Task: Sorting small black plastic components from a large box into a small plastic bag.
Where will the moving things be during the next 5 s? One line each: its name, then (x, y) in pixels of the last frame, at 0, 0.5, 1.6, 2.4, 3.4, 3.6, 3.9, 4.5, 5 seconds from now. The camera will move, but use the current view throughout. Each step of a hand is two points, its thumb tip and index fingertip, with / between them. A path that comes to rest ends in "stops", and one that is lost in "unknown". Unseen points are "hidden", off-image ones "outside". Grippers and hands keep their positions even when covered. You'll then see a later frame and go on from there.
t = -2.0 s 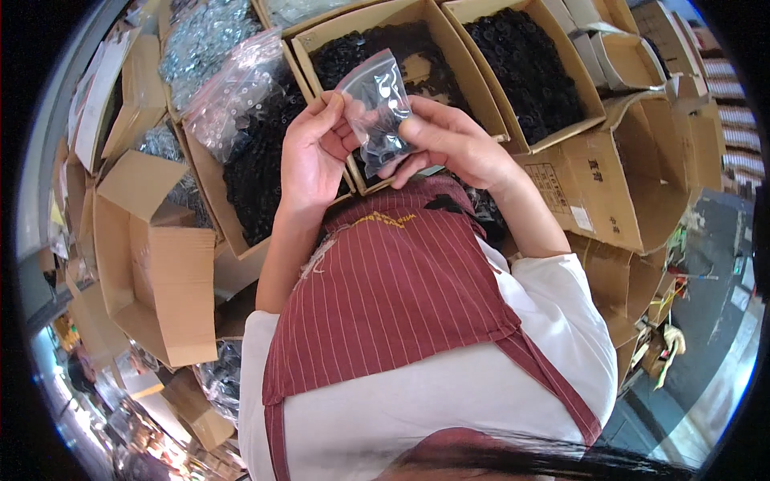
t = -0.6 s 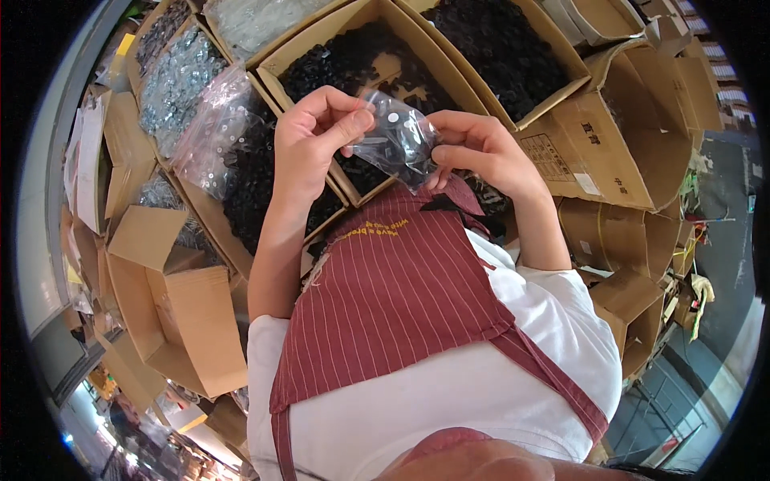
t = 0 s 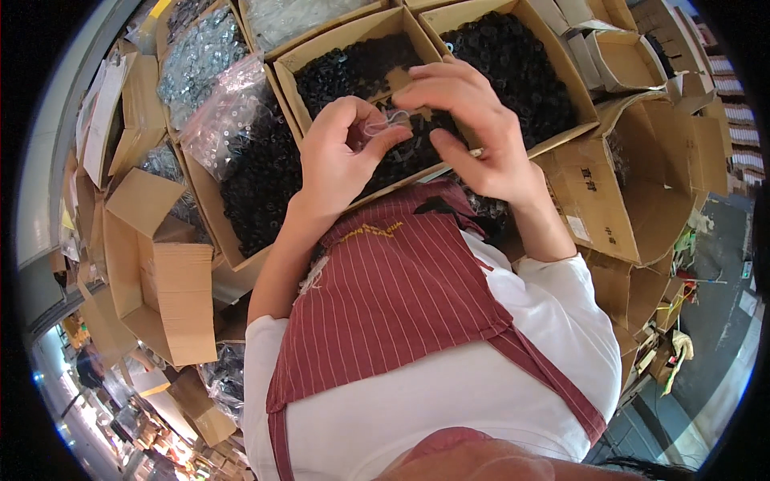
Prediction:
small clear zip bag: (378, 127) (400, 110) (402, 98) (404, 107) (405, 105) stops
handful of black plastic washers: hidden hidden (512, 71) (430, 74) (424, 68) (421, 81) (420, 79) hidden hidden
left hand: (393, 128)/(379, 118) (415, 116)/(402, 79) (425, 102)/(420, 86) (427, 106)/(413, 74) (425, 106)/(419, 89) (425, 108)/(417, 90) (432, 106)/(425, 85) (435, 107)/(432, 93) (432, 104)/(429, 93)
right hand: (452, 129)/(417, 93) (458, 141)/(421, 138) (499, 48)/(487, 55) (428, 76)/(405, 75) (436, 67)/(393, 55) (439, 87)/(389, 74) (428, 82)/(383, 72) (455, 31)/(433, 30) (469, 87)/(464, 63)

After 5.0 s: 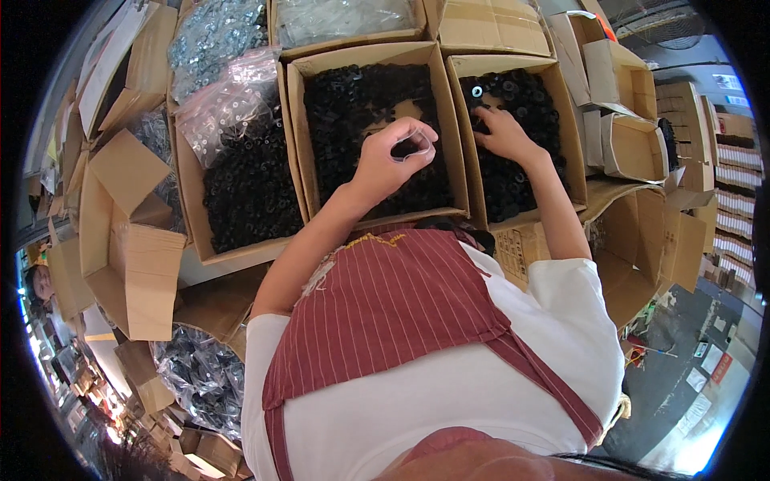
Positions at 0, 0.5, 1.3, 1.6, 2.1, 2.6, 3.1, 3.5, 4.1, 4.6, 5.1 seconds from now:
small clear zip bag: (410, 146) (405, 141) (404, 140) (407, 142) (403, 143) (407, 142) (413, 146) (418, 161) (411, 153) (419, 158) (414, 154)
handful of black plastic washers: hidden (495, 110) (482, 100) (441, 113) (428, 124) hidden hidden hidden hidden hidden hidden
left hand: (432, 154)/(432, 141) (426, 146)/(425, 134) (423, 145)/(422, 132) (427, 147)/(424, 132) (425, 150)/(422, 125) (427, 149)/(425, 133) (430, 156)/(431, 138) (438, 177)/(440, 144) (408, 172)/(420, 124) (411, 181)/(433, 130) (409, 159)/(420, 110)
right hand: (473, 133)/(475, 108) (491, 99)/(482, 99) (489, 86)/(467, 84) (449, 112)/(430, 95) (428, 132)/(412, 110) (441, 126)/(425, 114) (455, 131)/(443, 122) (433, 169)/(420, 166) (429, 154)/(416, 143) (427, 174)/(412, 164) (455, 101)/(450, 86)

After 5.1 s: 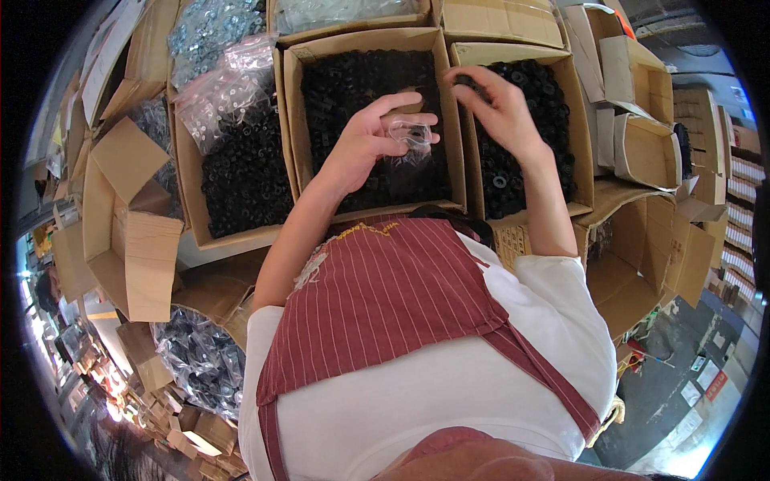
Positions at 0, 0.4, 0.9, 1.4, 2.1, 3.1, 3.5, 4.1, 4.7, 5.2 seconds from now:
small clear zip bag: (411, 144) (420, 139) (465, 144) (449, 150) (324, 138) (247, 150) (260, 150) (264, 160) (278, 165) (284, 172)
left hand: (405, 149)/(420, 99) (424, 133)/(421, 90) (474, 131)/(487, 93) (448, 111)/(475, 90) (317, 146)/(317, 110) (244, 169)/(229, 116) (219, 157)/(229, 118) (242, 170)/(234, 125) (251, 177)/(244, 129) (263, 180)/(263, 140)
right hand: (458, 90)/(453, 75) (456, 126)/(449, 92) (490, 137)/(491, 117) (482, 153)/(482, 121) (348, 171)/(350, 142) (280, 149)/(272, 146) (287, 163)/(280, 152) (286, 155)/(282, 147) (281, 171)/(285, 150) (286, 166)/(291, 155)

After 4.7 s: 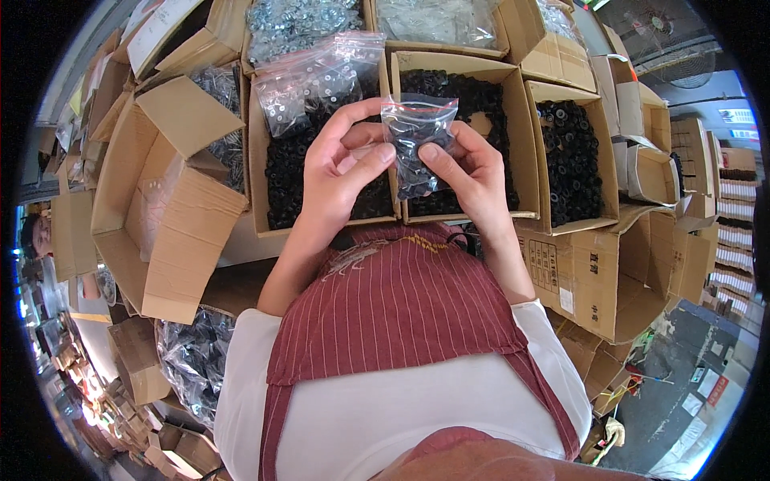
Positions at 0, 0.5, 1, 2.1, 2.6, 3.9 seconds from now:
small clear zip bag: (419, 144) (420, 153) (426, 155) (414, 188) (515, 233) hidden
left hand: (390, 149)/(384, 103) (400, 156)/(401, 120) (406, 162)/(409, 125) (407, 163)/(410, 160) (382, 135)/(385, 132) (384, 98)/(356, 97)
right hand: (424, 150)/(422, 133) (428, 146)/(423, 140) (428, 142)/(425, 129) (430, 183)/(436, 178) (537, 254)/(542, 251) (467, 163)/(460, 146)

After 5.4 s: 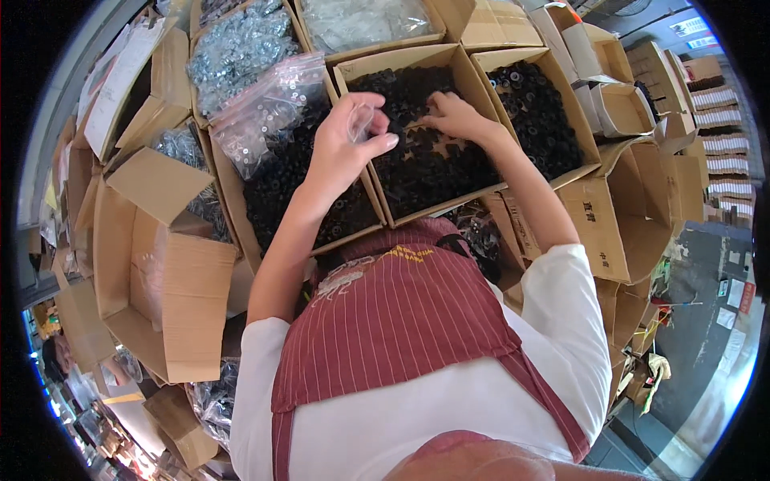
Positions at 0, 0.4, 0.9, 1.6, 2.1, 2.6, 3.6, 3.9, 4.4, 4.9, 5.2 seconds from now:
small clear zip bag: (361, 124) (387, 148) (386, 135) (409, 146) (403, 142) (407, 142) (414, 147) (416, 147) (417, 145) (410, 142) (401, 137)
handful of small black plastic parts: hidden hidden (458, 130) (440, 124) (438, 130) (438, 139) (437, 134) (439, 132) hidden hidden hidden
left hand: (392, 140)/(384, 109) (409, 135)/(411, 117) (410, 137)/(407, 118) (434, 150)/(427, 130) (428, 148)/(425, 126) (430, 151)/(430, 128) (434, 156)/(433, 132) (437, 161)/(435, 130) (440, 157)/(441, 136) (431, 153)/(432, 136) (422, 142)/(421, 125)
right hand: (420, 124)/(427, 107) (411, 200)/(408, 169) (455, 115)/(447, 120) (442, 129)/(413, 115) (420, 141)/(414, 127) (417, 148)/(415, 125) (432, 135)/(412, 124) (420, 138)/(394, 114) (425, 167)/(425, 148) (425, 188)/(420, 174) (448, 129)/(440, 128)

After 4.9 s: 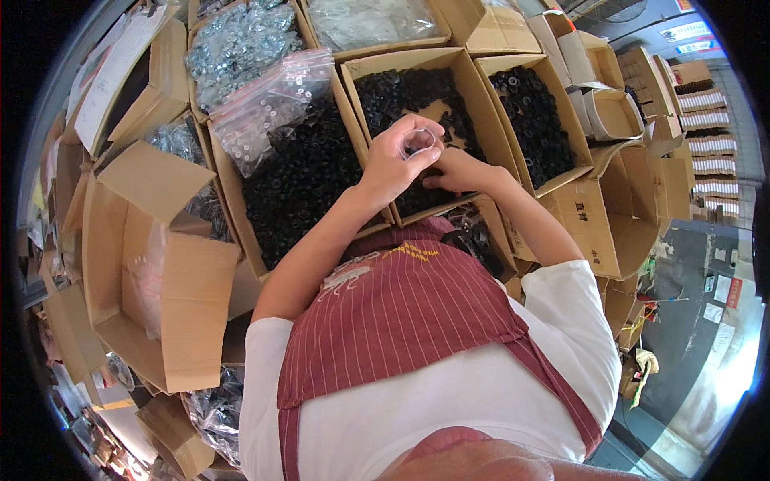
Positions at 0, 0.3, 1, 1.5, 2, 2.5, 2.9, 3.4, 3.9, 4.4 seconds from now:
small clear zip bag: (417, 142) (408, 136) (418, 147) (401, 133) (409, 138) (403, 136) (402, 139) (414, 144) stops
handful of black plastic washers: hidden hidden hidden hidden hidden (544, 121) (527, 117) (458, 130) (458, 128) (448, 129)
left hand: (438, 153)/(439, 136) (429, 142)/(429, 125) (439, 157)/(440, 131) (425, 140)/(424, 120) (429, 145)/(430, 129) (424, 140)/(423, 123) (424, 144)/(424, 127) (432, 153)/(434, 131) (436, 153)/(432, 133) (440, 151)/(437, 124)
right hand: (425, 187)/(420, 173) (453, 130)/(444, 128) (442, 138)/(428, 127) (491, 97)/(485, 88) (497, 129)/(499, 115) (547, 104)/(539, 100) (529, 99)/(524, 105) (443, 123)/(429, 128) (448, 115)/(424, 113) (436, 122)/(408, 115)

